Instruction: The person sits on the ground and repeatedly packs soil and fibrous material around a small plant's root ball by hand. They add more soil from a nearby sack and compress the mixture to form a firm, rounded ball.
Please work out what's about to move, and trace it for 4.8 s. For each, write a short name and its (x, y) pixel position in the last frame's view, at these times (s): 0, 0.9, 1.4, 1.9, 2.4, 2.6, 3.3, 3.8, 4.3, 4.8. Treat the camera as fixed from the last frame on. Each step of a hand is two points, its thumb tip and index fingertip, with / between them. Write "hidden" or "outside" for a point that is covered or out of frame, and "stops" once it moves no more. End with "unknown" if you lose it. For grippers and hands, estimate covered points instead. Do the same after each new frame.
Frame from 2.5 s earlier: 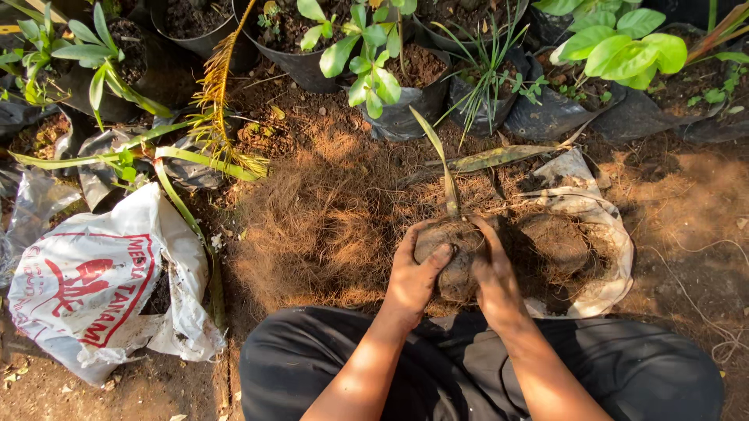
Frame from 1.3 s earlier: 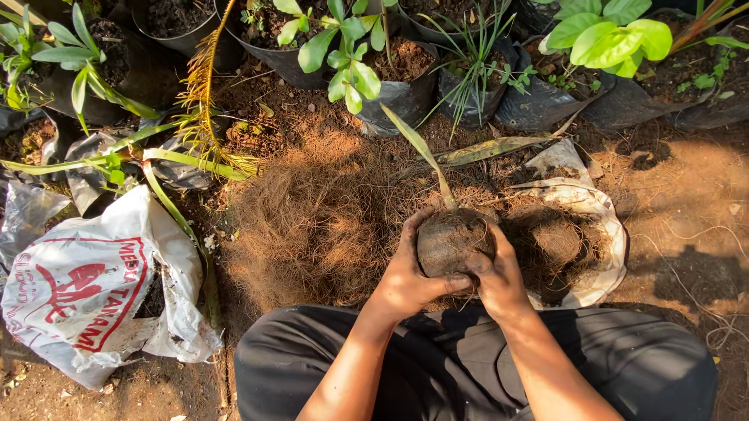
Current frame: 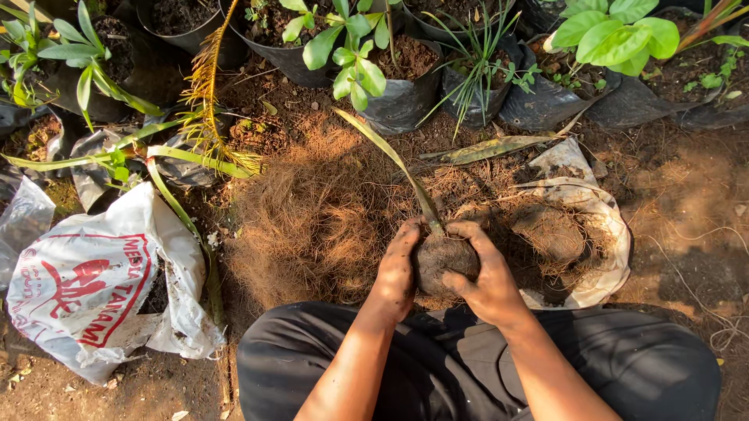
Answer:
left hand: (416, 231)/(431, 221) (434, 235)/(437, 229) (440, 241)/(440, 224) (418, 228)/(427, 223) (424, 230)/(435, 225) (422, 228)/(421, 222) (426, 234)/(434, 227) (432, 233)/(435, 224) (429, 234)/(439, 226) (435, 235)/(443, 227)
right hand: (442, 279)/(448, 234) (466, 258)/(465, 230) (456, 257)/(466, 232) (423, 287)/(449, 239) (438, 268)/(465, 230) (441, 270)/(463, 228) (425, 285)/(452, 240) (471, 253)/(477, 231) (446, 277)/(459, 237) (439, 284)/(455, 254)

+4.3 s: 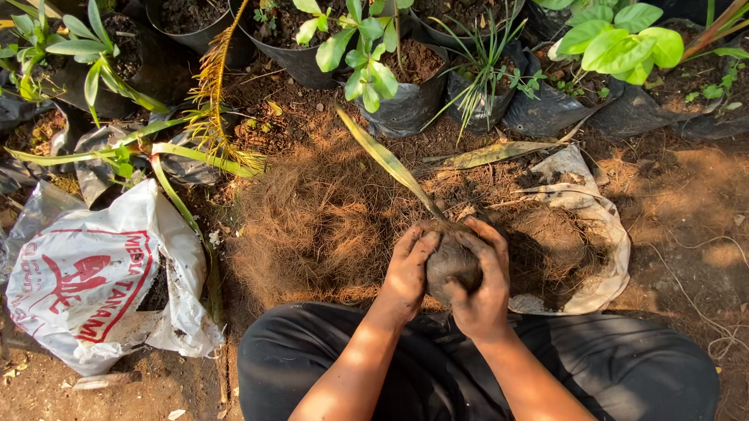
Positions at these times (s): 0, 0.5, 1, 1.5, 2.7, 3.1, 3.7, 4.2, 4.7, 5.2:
soil root ball with a long leaf: (452, 262) (450, 270) (447, 282) (462, 267) (449, 244) (456, 240) (454, 251) (453, 260) (455, 266) (460, 279)
left hand: (432, 235)/(442, 227) (438, 235)/(446, 228) (446, 252)/(458, 239) (444, 237)/(450, 228) (440, 239)/(434, 215) (463, 268)/(430, 202) (440, 239)/(429, 204) (440, 246)/(439, 221) (439, 237)/(448, 224) (448, 253)/(452, 238)
right hand: (449, 277)/(462, 237) (443, 283)/(459, 254) (439, 300)/(451, 278) (491, 252)/(489, 234) (441, 279)/(459, 212) (472, 266)/(472, 205) (453, 283)/(464, 219) (453, 270)/(469, 220) (452, 281)/(471, 244) (488, 292)/(483, 262)

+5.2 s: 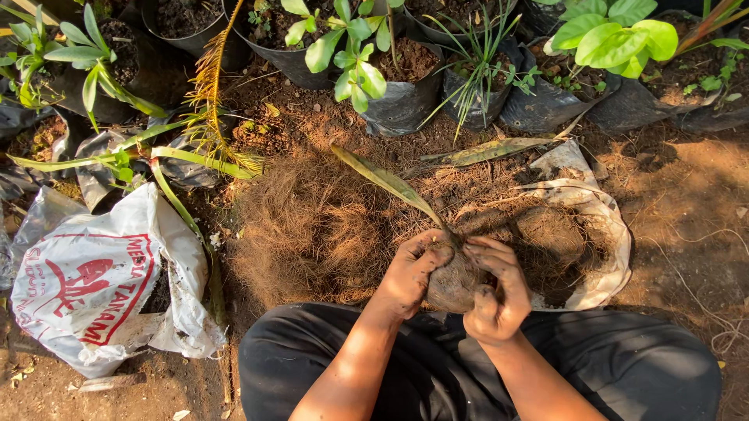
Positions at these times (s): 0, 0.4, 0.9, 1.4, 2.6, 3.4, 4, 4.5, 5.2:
soil root ball with a long leaf: (456, 277) (462, 268) (446, 249) (447, 248) (446, 258) (459, 256) (457, 258) (461, 247) (440, 246)
left hand: (446, 251)/(449, 236) (448, 247)/(453, 228) (411, 221)/(426, 220) (447, 250)/(423, 217) (434, 237)/(437, 222) (451, 239)/(437, 208) (436, 236)/(442, 227) (468, 273)/(427, 213) (412, 232)/(423, 208)
right hand: (483, 290)/(478, 259) (488, 265)/(475, 242) (423, 279)/(461, 213) (440, 289)/(457, 211) (444, 268)/(461, 220) (493, 236)/(474, 223) (436, 268)/(463, 237) (500, 236)/(480, 217) (447, 270)/(457, 211)

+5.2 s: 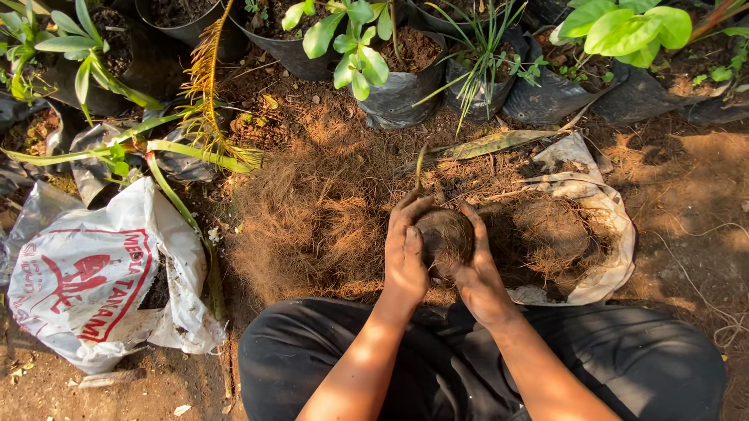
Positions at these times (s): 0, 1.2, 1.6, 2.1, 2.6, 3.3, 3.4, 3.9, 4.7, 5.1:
soil root ball with a long leaf: (444, 241) (455, 237) (449, 243) (453, 248) (450, 249) (451, 264) (450, 265) (454, 264) (449, 268) (458, 271)
left hand: (415, 227)/(426, 202) (453, 260)/(434, 206) (435, 229)/(428, 206) (429, 223)/(436, 204) (435, 230)/(438, 215) (434, 226)/(448, 220) (433, 227)/(444, 221) (436, 234)/(442, 227) (424, 222)/(444, 228) (440, 232)/(449, 229)
right hand: (451, 265)/(461, 205) (450, 279)/(474, 204) (442, 280)/(458, 214) (440, 280)/(458, 227) (449, 273)/(463, 213) (484, 242)/(472, 226) (489, 240)/(486, 222) (431, 274)/(456, 247) (434, 279)/(455, 255) (447, 282)/(466, 258)

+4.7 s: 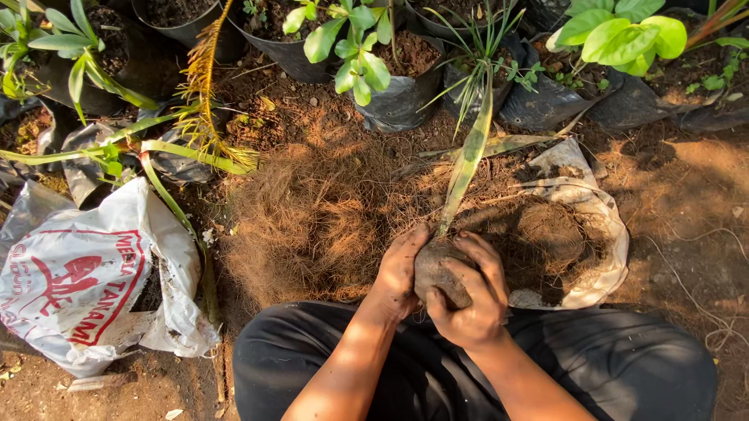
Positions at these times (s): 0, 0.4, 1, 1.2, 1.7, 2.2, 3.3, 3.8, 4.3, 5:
soil root ball with a long leaf: (445, 272) (454, 276) (447, 271) (447, 274) (465, 269) (446, 272) (444, 269) (461, 282) (444, 266) (469, 257)
left hand: (421, 226)/(440, 233) (436, 237)/(445, 233) (424, 227)/(441, 224) (432, 238)/(443, 229) (423, 236)/(451, 228) (420, 232)/(445, 226) (416, 225)/(443, 220) (450, 245)/(467, 240) (415, 225)/(443, 225) (435, 232)/(443, 219)
right hand: (431, 283)/(451, 260) (444, 287)/(462, 263) (452, 282)/(458, 253) (426, 287)/(441, 262) (483, 281)/(484, 253) (454, 316)/(461, 278) (499, 290)/(478, 256) (521, 303)/(502, 263) (460, 321)/(462, 276) (514, 253)/(492, 233)

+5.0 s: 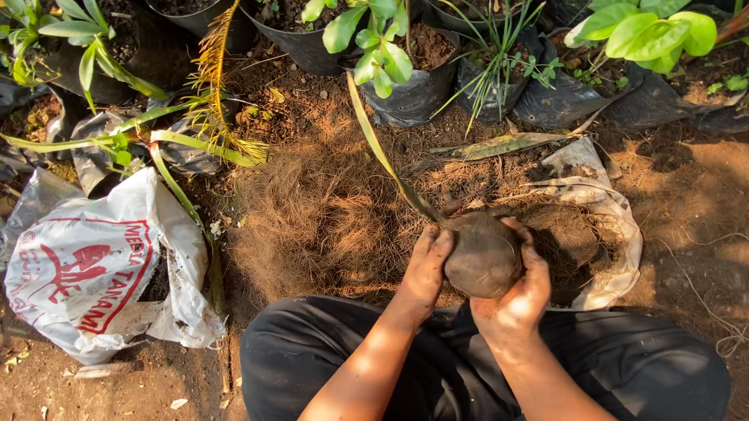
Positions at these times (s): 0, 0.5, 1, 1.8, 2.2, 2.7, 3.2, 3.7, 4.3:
soil root ball with a long leaf: (481, 255) (458, 269) (487, 253) (465, 279) (472, 262) (463, 268) (474, 259) (463, 266) (470, 264)
left hand: (446, 230)/(453, 216) (440, 231)/(456, 225) (433, 236)/(464, 217) (448, 240)/(454, 233) (436, 223)/(455, 216) (445, 237)/(458, 226) (427, 216)/(455, 212) (445, 239)/(455, 224) (461, 254)/(463, 224)
right hand: (528, 252)/(505, 231) (440, 293)/(456, 265) (534, 252)/(523, 228) (446, 283)/(473, 256) (514, 253)/(497, 231) (437, 281)/(460, 260) (515, 258)/(503, 234) (440, 277)/(459, 255) (465, 284)/(483, 255)

